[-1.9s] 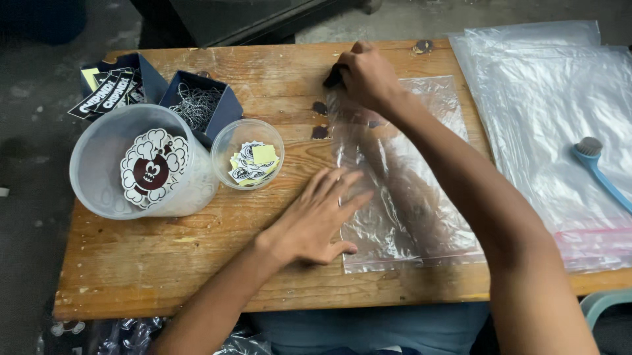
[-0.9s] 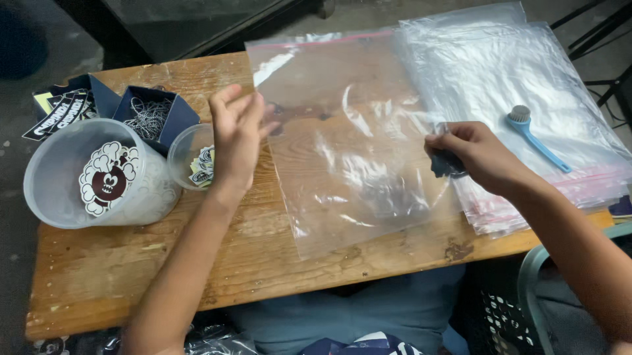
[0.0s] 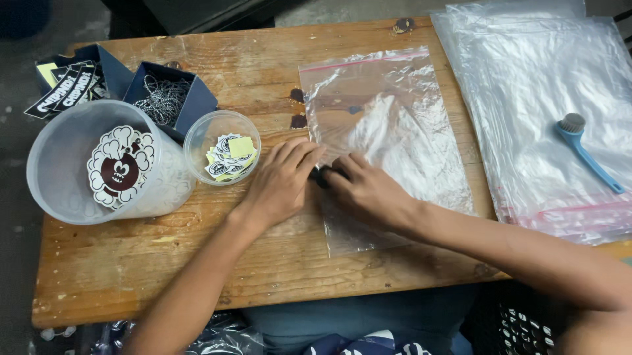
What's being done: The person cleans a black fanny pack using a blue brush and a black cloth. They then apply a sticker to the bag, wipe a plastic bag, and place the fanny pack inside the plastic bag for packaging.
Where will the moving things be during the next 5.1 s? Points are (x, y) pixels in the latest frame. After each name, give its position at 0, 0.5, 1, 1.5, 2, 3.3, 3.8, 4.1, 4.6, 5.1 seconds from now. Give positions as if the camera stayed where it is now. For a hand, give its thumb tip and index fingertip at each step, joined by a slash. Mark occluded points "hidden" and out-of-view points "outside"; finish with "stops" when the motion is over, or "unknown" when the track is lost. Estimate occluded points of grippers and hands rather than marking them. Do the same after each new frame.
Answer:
black cloth: (322, 177) (339, 220) (302, 56) (329, 158) (332, 203) (413, 198) (456, 212) (333, 219) (323, 202) (319, 62)
left hand: (302, 174)/(326, 152) (322, 228)/(314, 145) (337, 240)/(313, 151) (337, 242)/(318, 161) (340, 244)/(324, 164) (343, 242)/(330, 166) (343, 243)/(332, 166) (325, 207)/(335, 168) (339, 245)/(307, 149) (336, 236)/(353, 197)
right hand: (336, 187)/(329, 176) (353, 222)/(341, 210) (310, 59)/(310, 46) (337, 161)/(330, 147) (343, 214)/(344, 203) (430, 205)/(434, 195) (475, 223)/(478, 222) (354, 219)/(348, 212) (332, 198)/(324, 189) (325, 58)/(330, 58)

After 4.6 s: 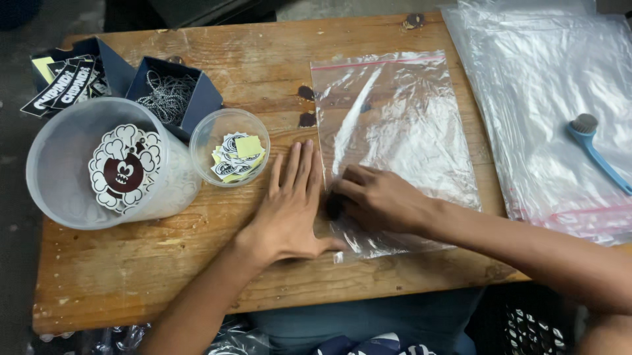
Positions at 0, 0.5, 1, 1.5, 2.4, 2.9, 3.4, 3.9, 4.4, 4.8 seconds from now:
clear zip plastic bag: (395, 148) (395, 148) (415, 178) (388, 138) (394, 151) stops
black cloth: (336, 205) (331, 60) (487, 177) (511, 183) (402, 232) (407, 236) (380, 208) (363, 185) (338, 163) (332, 208)
left hand: (349, 249)/(320, 151) (348, 240)/(366, 200) (348, 195)/(351, 199) (306, 72)/(279, 51) (357, 231)/(364, 169) (356, 237)/(368, 172) (352, 235)/(367, 170) (351, 236)/(360, 175) (325, 180)/(332, 142) (353, 254)/(309, 155)
right hand: (345, 201)/(337, 192) (337, 57)/(342, 56) (476, 171)/(464, 169) (490, 161)/(495, 174) (413, 243)/(406, 234) (425, 244)/(413, 234) (392, 208)/(387, 205) (377, 193)/(363, 191) (351, 180)/(345, 165) (344, 215)/(328, 197)

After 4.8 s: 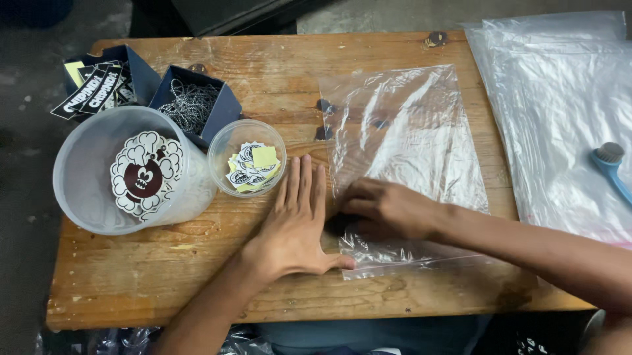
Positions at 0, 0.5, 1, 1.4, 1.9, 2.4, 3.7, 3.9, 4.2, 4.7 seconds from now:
clear zip plastic bag: (405, 166) (405, 166) (405, 166) (405, 166) (403, 169) (402, 169) (387, 156) (379, 143) stops
black cloth: (342, 223) (323, 92) (420, 42) (566, 93) (571, 106) stops
left hand: (360, 270)/(321, 167) (357, 261)/(321, 165) (356, 260)/(345, 170) (387, 284)/(380, 253) (381, 264)/(379, 253) (410, 278)/(399, 258) (350, 259)/(351, 240) (389, 295)/(380, 250) outside outside/(562, 332)
right hand: (353, 230)/(338, 211) (329, 93)/(328, 88) (443, 43)/(431, 36) (569, 99)/(598, 70) (427, 266)/(430, 253) (425, 254)/(430, 255) (472, 242)/(482, 232) (491, 296)/(503, 261) outside outside

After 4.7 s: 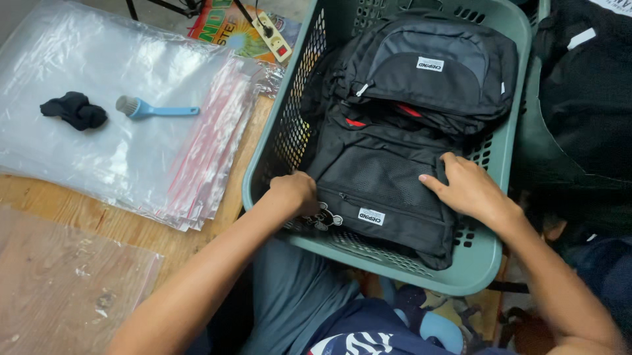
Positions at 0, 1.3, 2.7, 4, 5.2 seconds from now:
black fanny pack with skull tag: (385, 192) (71, 306) outside (94, 351) outside
left hand: (313, 208)/(307, 190) outside outside (15, 354)/(27, 337) outside
right hand: (422, 176)/(443, 159) (201, 184)/(198, 187) (123, 295)/(113, 277) (10, 314)/(36, 276) outside

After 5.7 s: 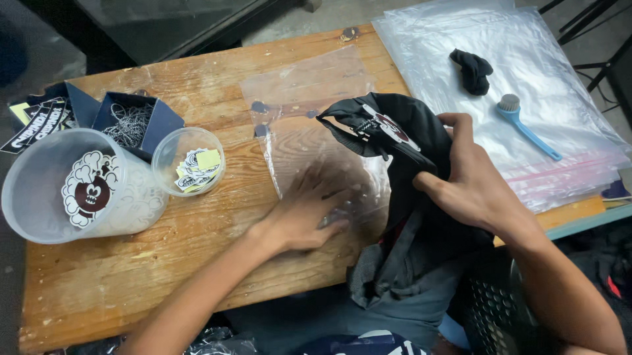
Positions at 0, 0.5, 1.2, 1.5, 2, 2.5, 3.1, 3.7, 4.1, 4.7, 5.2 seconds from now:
clear zip plastic bag: (316, 140) (318, 124) (325, 135) (323, 132) (321, 132) (308, 126) (307, 117) (305, 121) (308, 122) (317, 120) (320, 120)
black fanny pack with skull tag: (410, 182) (414, 197) (421, 239) (420, 242) (392, 229) (372, 219) (357, 202) (342, 195) (336, 185) (333, 152) (329, 136)
left hand: (348, 225)/(353, 194) (355, 212)/(350, 203) (347, 186)/(344, 193) (343, 178)/(340, 188) (378, 181)/(375, 184) (354, 218)/(337, 192) (336, 235)/(319, 190) (329, 236)/(310, 196) (325, 323)/(326, 195) (335, 243)/(326, 183) (313, 223)/(293, 188)
right hand: (420, 180)/(435, 124) (424, 191)/(435, 147) (439, 254)/(451, 201) (434, 251)/(447, 201) (396, 212)/(412, 168) (411, 179)/(407, 140) (403, 193)/(396, 135) (400, 272)/(390, 159) (393, 245)/(387, 173) (396, 204)/(397, 169) (404, 184)/(406, 177)

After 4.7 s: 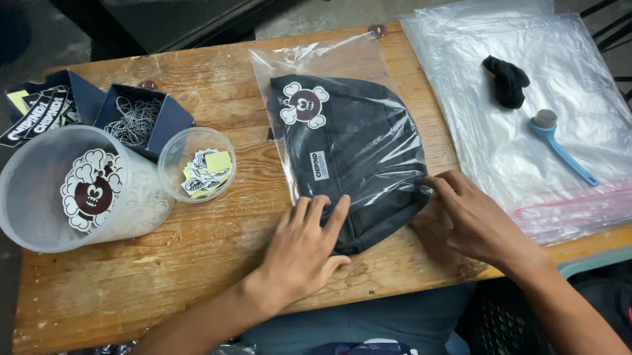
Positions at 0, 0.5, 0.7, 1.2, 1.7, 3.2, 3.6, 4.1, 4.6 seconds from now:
black fanny pack with skull tag: (354, 163) (350, 144) (348, 131) (350, 137) (352, 132) (351, 134) (348, 129) (338, 130) (338, 130)
left hand: (350, 261)/(346, 199) (328, 238)/(308, 198) (333, 218)/(301, 201) (308, 239)/(310, 199) (318, 231)/(312, 197) (320, 227)/(302, 190) (322, 218)/(302, 207) (273, 237)/(258, 217) (162, 216)/(166, 210)
right hand: (417, 224)/(420, 185) (427, 202)/(430, 195) (435, 202)/(435, 193) (430, 204)/(431, 192) (419, 218)/(427, 191) (429, 212)/(432, 190) (437, 206)/(437, 194) (343, 212)/(352, 199) (218, 165)/(219, 159)

